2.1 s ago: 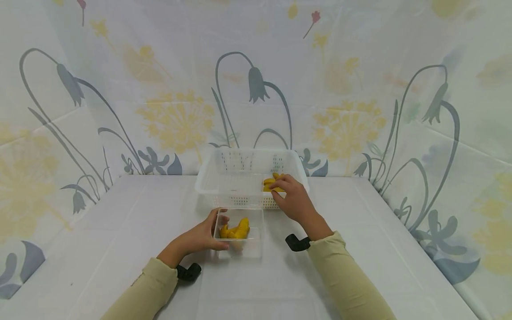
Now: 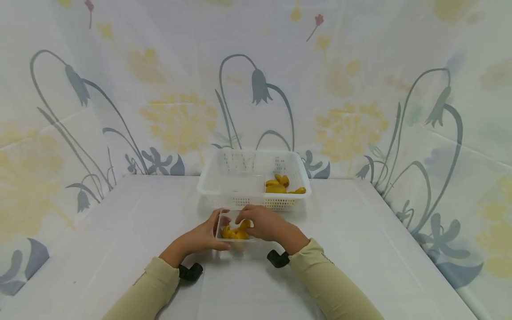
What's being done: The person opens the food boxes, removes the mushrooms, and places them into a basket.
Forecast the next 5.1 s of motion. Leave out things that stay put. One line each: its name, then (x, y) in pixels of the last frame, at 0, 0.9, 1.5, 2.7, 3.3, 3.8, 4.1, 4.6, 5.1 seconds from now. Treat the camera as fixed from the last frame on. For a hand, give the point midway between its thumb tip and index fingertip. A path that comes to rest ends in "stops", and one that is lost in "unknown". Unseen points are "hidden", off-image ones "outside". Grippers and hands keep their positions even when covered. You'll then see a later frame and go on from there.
yellow mushroom: (242, 230) (241, 232) (243, 232) (246, 209) (259, 187) (270, 175) (275, 171) (284, 168) (287, 173)
right hand: (243, 227) (244, 232) (245, 229) (258, 204) (272, 185) (283, 176) (288, 172) (295, 172) (297, 175)

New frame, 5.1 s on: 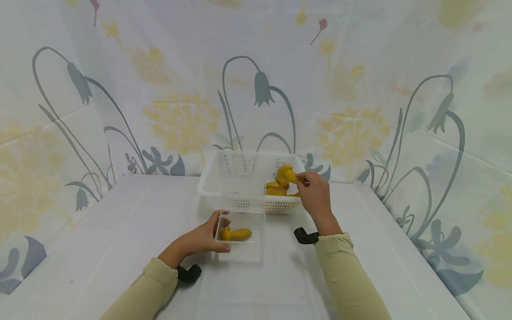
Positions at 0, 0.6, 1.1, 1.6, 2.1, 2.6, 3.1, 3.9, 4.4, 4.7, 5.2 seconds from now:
yellow mushroom: (288, 175) (290, 181) (290, 188) (289, 184) (289, 187) (288, 182) stops
right hand: (298, 178) (298, 182) (297, 186) (294, 184) (282, 188) (270, 193) (258, 202) (239, 221) (233, 231) (235, 233) (236, 234)

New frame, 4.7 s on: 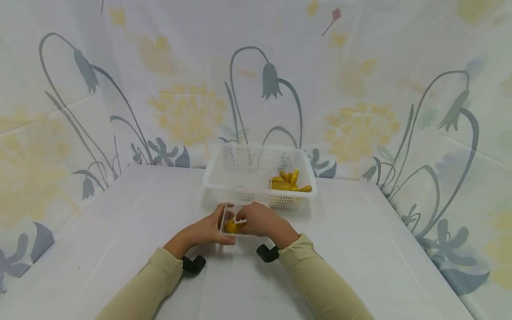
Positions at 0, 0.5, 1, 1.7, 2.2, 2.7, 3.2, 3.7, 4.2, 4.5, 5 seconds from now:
yellow mushroom: (234, 228) (236, 228) (237, 228) (234, 224) (237, 220) (239, 217) (244, 209) (251, 198) (258, 187) (265, 180) (277, 170)
right hand: (239, 227) (240, 228) (242, 229) (242, 225) (242, 221) (245, 217) (250, 210) (257, 200) (264, 191) (271, 185) (282, 174)

